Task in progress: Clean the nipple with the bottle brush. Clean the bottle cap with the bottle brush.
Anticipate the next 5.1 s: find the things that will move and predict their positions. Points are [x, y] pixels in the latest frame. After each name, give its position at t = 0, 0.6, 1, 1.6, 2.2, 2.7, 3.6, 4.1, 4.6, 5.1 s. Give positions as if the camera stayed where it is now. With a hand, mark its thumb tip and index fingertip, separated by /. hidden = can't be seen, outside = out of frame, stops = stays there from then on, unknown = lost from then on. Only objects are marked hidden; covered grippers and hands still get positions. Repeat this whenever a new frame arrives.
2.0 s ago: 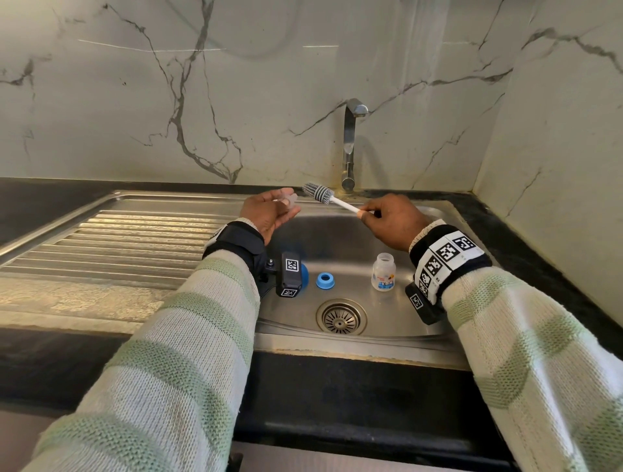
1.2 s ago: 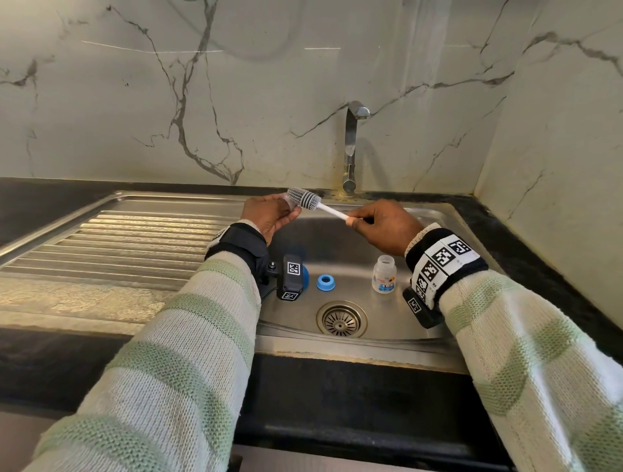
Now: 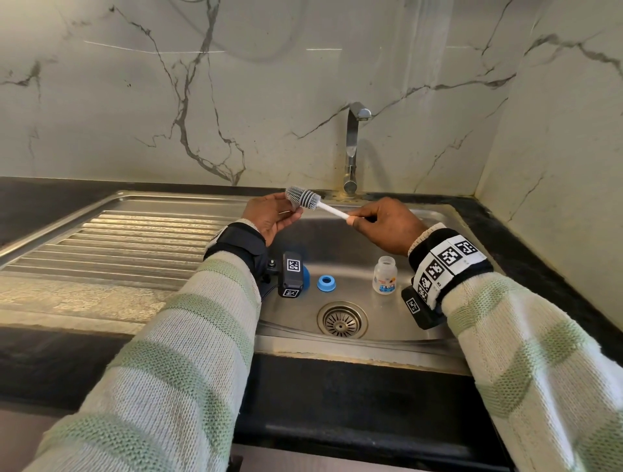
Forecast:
white bottle brush with grey bristles: [324, 206] [330, 204] [334, 204] [324, 211] [330, 205] [325, 212] [354, 202] [358, 209] [354, 215] [355, 219]
clear bottle nipple: [290, 203] [292, 202] [294, 201] [292, 201] [290, 200] [288, 200] [304, 223] [344, 248] [357, 277] [358, 284]
left hand: [295, 203]/[294, 196] [295, 205]/[293, 194] [295, 204]/[294, 199] [293, 204]/[292, 201] [293, 206]/[294, 202] [292, 207]/[294, 201] [303, 218]/[317, 215] [346, 255]/[346, 247] [355, 281]/[355, 273] [356, 285]/[360, 280]
right hand: [352, 215]/[348, 215] [352, 215]/[348, 215] [354, 216]/[350, 217] [352, 219]/[347, 220] [352, 217]/[349, 218] [353, 220]/[347, 223] [374, 211]/[373, 216] [376, 221]/[376, 227] [372, 225]/[368, 229] [373, 227]/[370, 233]

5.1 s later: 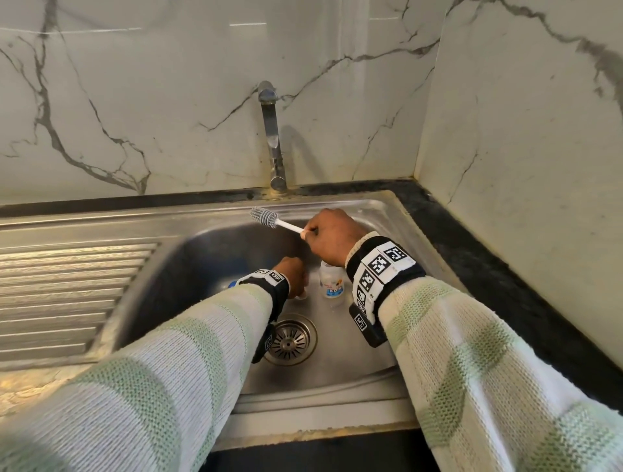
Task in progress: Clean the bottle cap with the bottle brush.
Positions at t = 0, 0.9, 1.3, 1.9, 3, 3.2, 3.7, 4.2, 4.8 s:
white bottle brush with grey bristles: [283, 224] [282, 226] [289, 218] [265, 226] [261, 249] [255, 237] [254, 238] [257, 240] [263, 216]
light blue screw ring: hidden [271, 296] [257, 245] [206, 236] [222, 244] [221, 238] [217, 237] stops
left hand: [301, 293]/[304, 287] [275, 298]/[272, 285] [256, 246]/[254, 236] [198, 233]/[213, 223] [211, 235]/[234, 232] [210, 231]/[231, 229] [209, 230]/[229, 228] [203, 231]/[225, 229] [196, 235]/[220, 235]
right hand: [305, 232]/[304, 237] [304, 233]/[303, 239] [310, 226]/[311, 232] [291, 237]/[289, 238] [287, 248]/[284, 245] [279, 240]/[277, 238] [278, 241]/[276, 241] [282, 242]/[279, 238] [284, 230]/[282, 230]

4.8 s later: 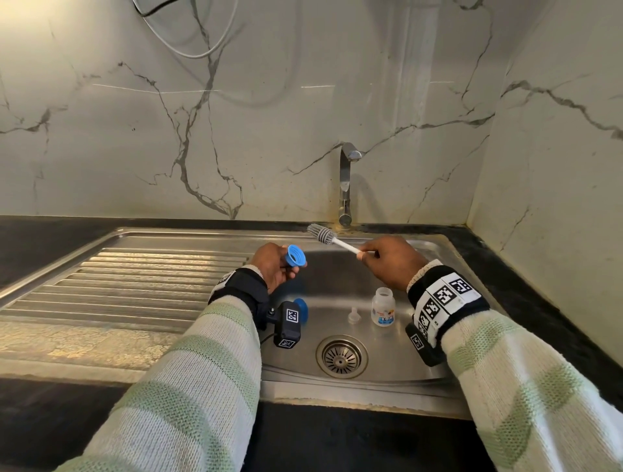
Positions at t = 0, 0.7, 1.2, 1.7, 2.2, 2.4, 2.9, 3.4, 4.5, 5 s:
white bottle brush with grey bristles: [340, 242] [321, 253] [322, 253] [318, 255] [320, 252] [320, 250] [321, 247] [324, 248] [343, 264] [343, 266]
light blue screw ring: [296, 256] [292, 251] [282, 243] [281, 241] [280, 239] [284, 240] [294, 245] [294, 244] [336, 309] [336, 313]
left hand: [282, 253]/[298, 255] [278, 249]/[296, 248] [273, 245]/[286, 243] [272, 243]/[286, 240] [273, 242]/[289, 238] [275, 242]/[292, 240] [283, 243]/[301, 244] [281, 243]/[299, 244] [337, 313]/[329, 305] [332, 319]/[329, 306]
right hand: [356, 255]/[352, 256] [344, 261]/[338, 257] [343, 262]/[336, 259] [340, 261]/[335, 258] [344, 261]/[340, 256] [344, 258]/[340, 254] [343, 258]/[338, 252] [344, 258]/[340, 254] [360, 269]/[358, 272] [361, 272]/[360, 277]

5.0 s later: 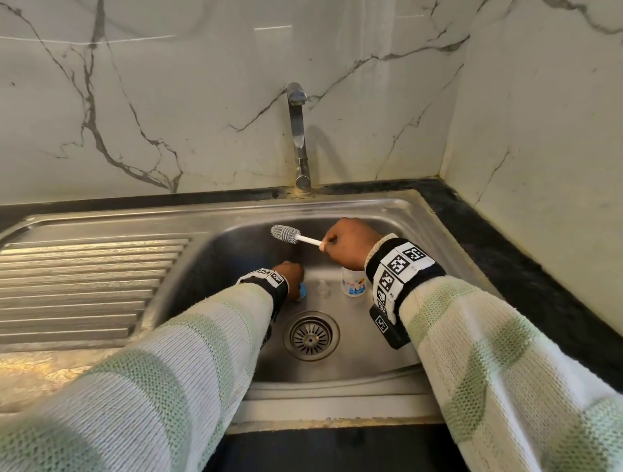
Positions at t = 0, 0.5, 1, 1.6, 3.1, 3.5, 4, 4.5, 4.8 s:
white bottle brush with grey bristles: [303, 238] [304, 237] [310, 233] [303, 226] [281, 238] [291, 236] [291, 228] [293, 229] [289, 244]
left hand: [299, 295]/[296, 281] [278, 291]/[275, 269] [262, 250]/[254, 239] [251, 231]/[244, 226] [253, 224]/[264, 227] [254, 225]/[264, 229] [246, 218]/[257, 221] [239, 220]/[250, 223] [237, 220]/[247, 224]
right hand: [323, 243]/[323, 249] [324, 242]/[324, 247] [330, 239]/[330, 244] [327, 234]/[325, 238] [309, 244]/[304, 240] [317, 237]/[312, 233] [316, 233]/[310, 231] [319, 232]/[315, 229] [320, 244]/[315, 241]

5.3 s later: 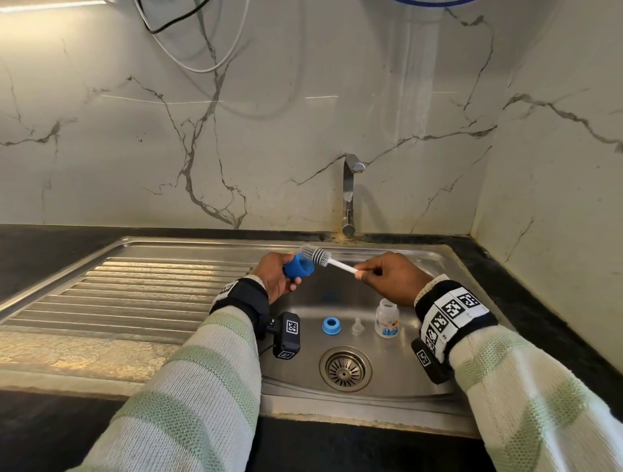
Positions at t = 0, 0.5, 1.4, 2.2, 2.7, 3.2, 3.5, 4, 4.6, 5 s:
blue dome bottle cap: [299, 266] [297, 265] [285, 256] [287, 251] [296, 250] [298, 254] [296, 255] [293, 255] stops
left hand: [288, 257]/[300, 262] [287, 257]/[299, 262] [275, 253]/[284, 256] [276, 247]/[286, 249] [281, 245]/[294, 249] [285, 247]/[298, 252] [292, 246]/[297, 251] [287, 249]/[293, 244] [284, 250]/[294, 245] [281, 244]/[293, 248]

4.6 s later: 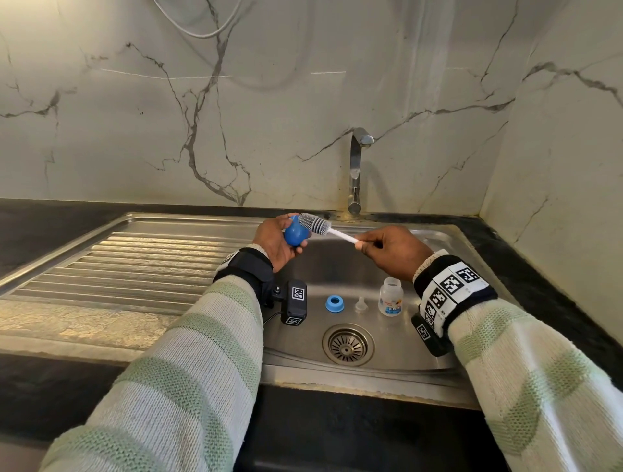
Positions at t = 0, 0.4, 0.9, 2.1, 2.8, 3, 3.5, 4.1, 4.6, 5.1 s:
white bottle brush with grey bristles: [335, 232] [328, 243] [328, 233] [326, 241] [326, 242] [328, 241] [327, 243] [332, 234] [329, 239] [329, 239]
left hand: [289, 226]/[300, 221] [286, 220]/[298, 224] [286, 216]/[302, 224] [286, 212]/[302, 224] stops

